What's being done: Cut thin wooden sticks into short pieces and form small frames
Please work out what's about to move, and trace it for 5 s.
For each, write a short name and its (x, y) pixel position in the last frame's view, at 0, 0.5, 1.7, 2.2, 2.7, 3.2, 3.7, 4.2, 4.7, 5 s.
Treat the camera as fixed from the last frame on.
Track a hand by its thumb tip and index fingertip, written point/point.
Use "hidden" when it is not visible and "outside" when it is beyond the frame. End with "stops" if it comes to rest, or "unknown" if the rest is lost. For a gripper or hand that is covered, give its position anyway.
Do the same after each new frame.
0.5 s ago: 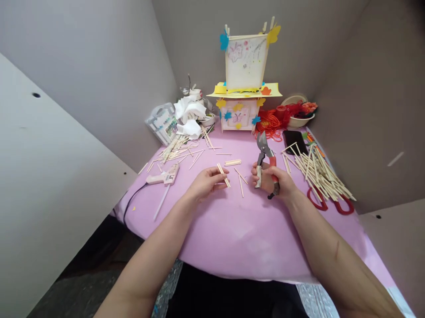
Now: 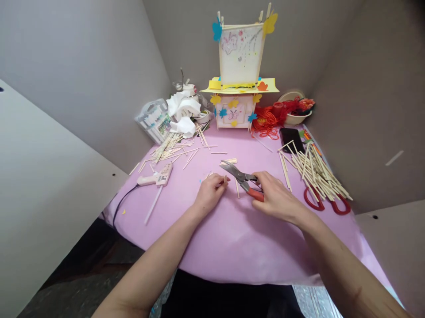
red-handled pruning shears: (244, 180) (244, 188) (242, 190) (248, 184) (259, 162) (256, 164) (256, 166) (255, 166) (254, 168) (253, 169)
short thin wooden sticks: (224, 179) (223, 180) (221, 181) (227, 181) (199, 175) (209, 171) (220, 174) (231, 178) (223, 177) (221, 177)
thin wooden stick: (237, 189) (237, 189) (237, 189) (237, 189) (237, 189) (237, 189) (237, 185) (232, 182) (227, 179) (224, 178)
left hand: (226, 183)/(230, 181) (225, 184)/(231, 182) (225, 184)/(233, 182) (227, 184)/(231, 187) (199, 179)/(199, 177) (211, 176)/(209, 177) (235, 185)/(233, 187) (233, 183)/(236, 185) (228, 183)/(230, 181) (226, 184)/(227, 185)
right hand: (255, 196)/(251, 182) (254, 199)/(255, 188) (253, 200)/(255, 195) (259, 196)/(259, 193) (259, 175)/(262, 168) (259, 178)/(261, 172) (260, 179)/(262, 172) (259, 179)/(262, 173) (257, 181)/(260, 174) (257, 181)/(260, 175)

